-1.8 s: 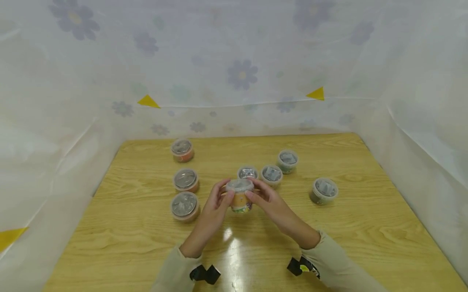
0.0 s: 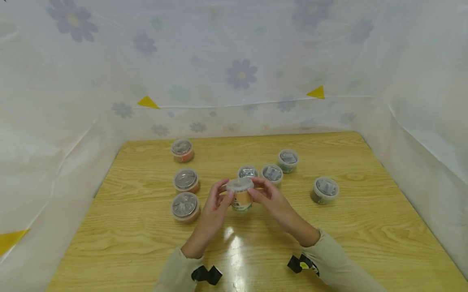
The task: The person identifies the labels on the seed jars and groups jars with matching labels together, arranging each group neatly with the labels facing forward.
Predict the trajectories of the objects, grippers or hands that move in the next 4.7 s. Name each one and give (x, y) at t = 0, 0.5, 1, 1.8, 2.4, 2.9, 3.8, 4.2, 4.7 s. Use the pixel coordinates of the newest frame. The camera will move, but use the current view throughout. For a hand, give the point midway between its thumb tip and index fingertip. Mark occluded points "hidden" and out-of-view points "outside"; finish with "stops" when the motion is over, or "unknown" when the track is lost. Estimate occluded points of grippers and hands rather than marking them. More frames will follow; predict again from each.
seed jar with orange label: (241, 194) (239, 194) (241, 195) (239, 192) (235, 189) (227, 182) stops
left hand: (233, 186) (232, 185) (233, 186) (233, 185) (232, 184) (222, 180) (217, 178) stops
right hand: (252, 186) (250, 186) (250, 186) (251, 186) (246, 185) (237, 180) (230, 187) stops

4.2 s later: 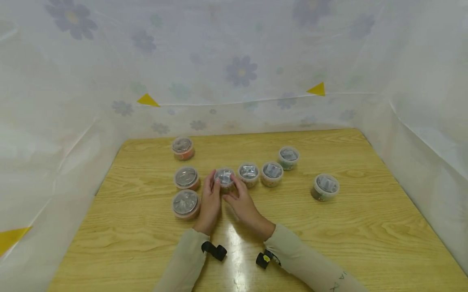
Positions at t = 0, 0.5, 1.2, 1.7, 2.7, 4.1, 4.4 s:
seed jar with red label: (186, 205) (186, 205) (186, 205) (186, 205) (203, 207) (236, 203) (236, 203)
left hand: (218, 175) (218, 173) (210, 185) (175, 201) (196, 202) (229, 193) (231, 193)
right hand: (230, 184) (231, 185) (235, 197) (213, 201) (214, 197) (246, 186) (245, 187)

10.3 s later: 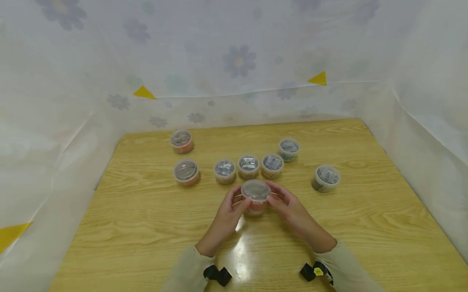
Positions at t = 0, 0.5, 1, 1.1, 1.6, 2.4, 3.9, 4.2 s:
seed jar with red label: (256, 197) (260, 198) (273, 195) (277, 194) (289, 187) (295, 174) (295, 168) (295, 168)
left hand: (249, 192) (255, 194) (268, 192) (272, 191) (284, 185) (292, 172) (282, 163) (280, 145)
right hand: (269, 190) (274, 192) (287, 190) (291, 190) (303, 185) (309, 173) (301, 182) (297, 160)

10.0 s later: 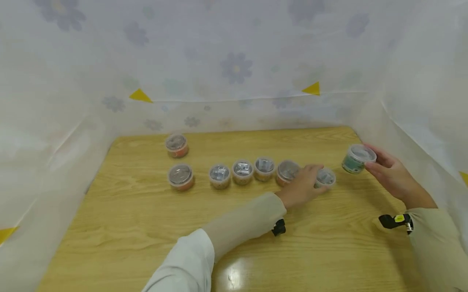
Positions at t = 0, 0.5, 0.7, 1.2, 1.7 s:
seed jar with green label: (358, 159) (365, 169) (362, 169) (356, 168) (358, 168)
seed jar with green label: (324, 180) (324, 180) (324, 180) (332, 178) (333, 182)
right hand: (369, 155) (378, 165) (377, 166) (369, 162) (366, 158)

